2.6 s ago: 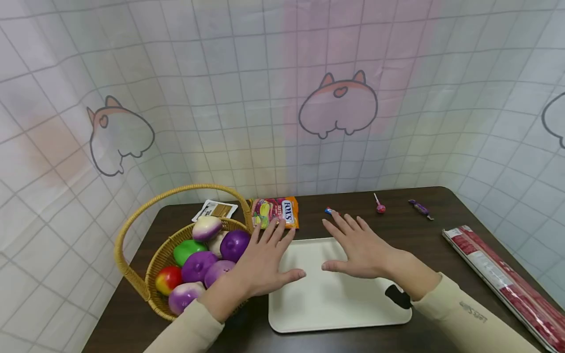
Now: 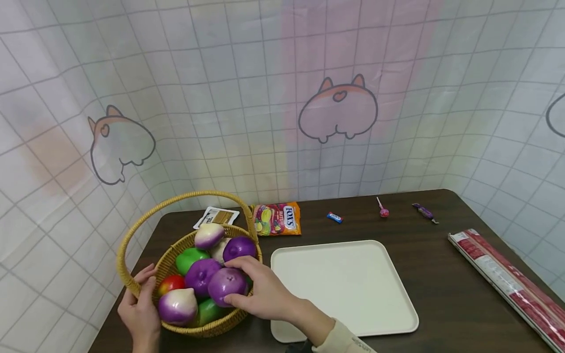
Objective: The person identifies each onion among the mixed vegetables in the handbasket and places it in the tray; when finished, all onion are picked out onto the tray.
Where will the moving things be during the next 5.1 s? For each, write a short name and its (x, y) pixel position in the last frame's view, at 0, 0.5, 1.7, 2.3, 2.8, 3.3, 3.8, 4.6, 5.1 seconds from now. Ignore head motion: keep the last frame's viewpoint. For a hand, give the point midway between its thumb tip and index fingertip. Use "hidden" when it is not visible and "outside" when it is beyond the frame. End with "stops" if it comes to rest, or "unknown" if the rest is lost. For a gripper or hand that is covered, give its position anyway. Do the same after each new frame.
white and purple onion: (227, 286) (224, 291) (285, 246) (299, 245) (291, 256) (289, 257) (288, 260) stops
right hand: (226, 278) (219, 288) (284, 240) (297, 238) (289, 249) (288, 251) (287, 255) (286, 257) (288, 241)

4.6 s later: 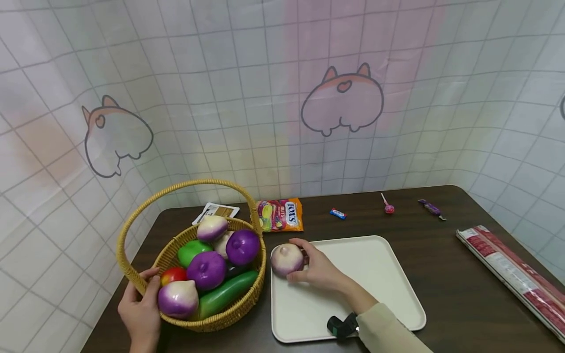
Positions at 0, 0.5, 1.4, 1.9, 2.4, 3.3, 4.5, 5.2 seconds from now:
white and purple onion: (178, 299) (178, 299) (178, 299) (178, 299) (178, 299) (180, 300) (210, 287) (271, 258)
right hand: (288, 254) (290, 238) (206, 275) (191, 280) (181, 290) (174, 297) (209, 282) (268, 256)

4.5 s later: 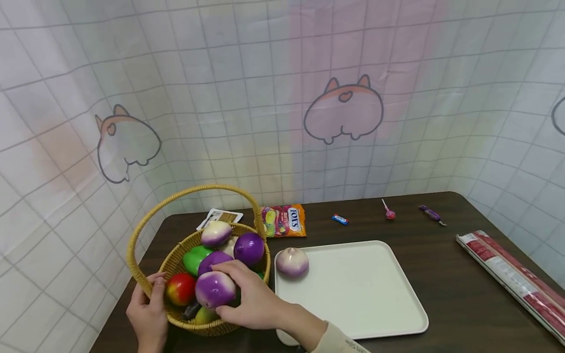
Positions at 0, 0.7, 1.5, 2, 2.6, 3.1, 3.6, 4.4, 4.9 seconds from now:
white and purple onion: (215, 290) (276, 261) (323, 225) (339, 222) (344, 234) (337, 246) (332, 254) (330, 257) (329, 258)
right hand: (216, 284) (273, 259) (320, 218) (335, 215) (338, 230) (330, 242) (325, 247) (326, 251) (326, 245)

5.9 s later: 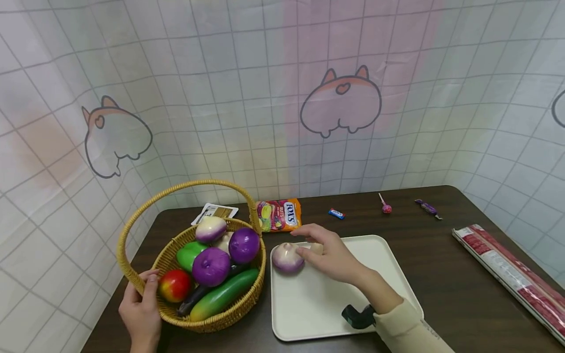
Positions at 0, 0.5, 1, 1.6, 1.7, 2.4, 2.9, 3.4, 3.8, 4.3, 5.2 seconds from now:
purple onion: (211, 266) (211, 266) (211, 266) (209, 268) (208, 269) (201, 279) (198, 284) (216, 278) (233, 276) (267, 269) (334, 245)
right hand: (293, 240) (259, 259) (230, 256) (213, 259) (211, 260) (199, 270) (195, 275) (214, 272) (231, 272) (262, 267) (328, 243)

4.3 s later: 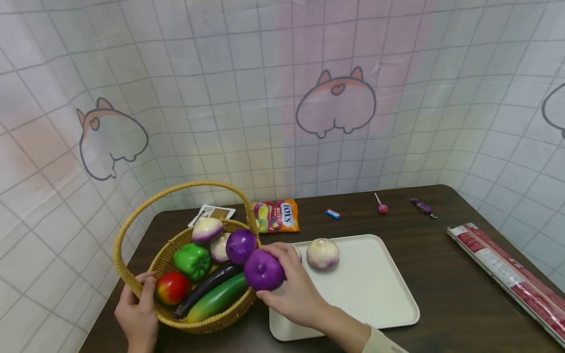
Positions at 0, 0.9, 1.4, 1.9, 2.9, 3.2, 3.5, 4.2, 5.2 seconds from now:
purple onion: (264, 270) (330, 245) (358, 241) (366, 243) (360, 248) stops
right hand: (259, 267) (324, 243) (353, 235) (362, 236) (358, 243) (358, 243) (358, 242) (360, 245) (343, 229)

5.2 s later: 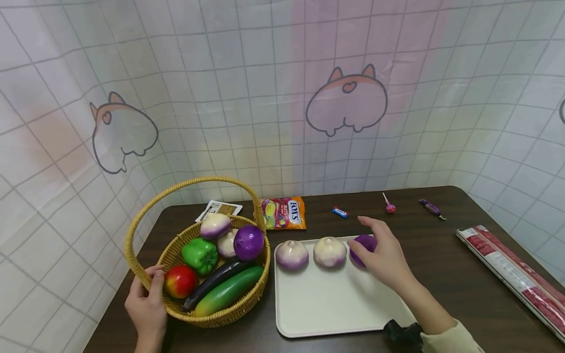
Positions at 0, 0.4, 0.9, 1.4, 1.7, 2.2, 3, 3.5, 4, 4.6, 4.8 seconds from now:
dark purple onion: (249, 242) (249, 242) (249, 242) (249, 242) (249, 243) (242, 245) (233, 249) (228, 252) stops
right hand: (351, 228) (318, 230) (285, 237) (264, 239) (256, 240) (246, 239) (232, 243) (228, 244) (225, 244) stops

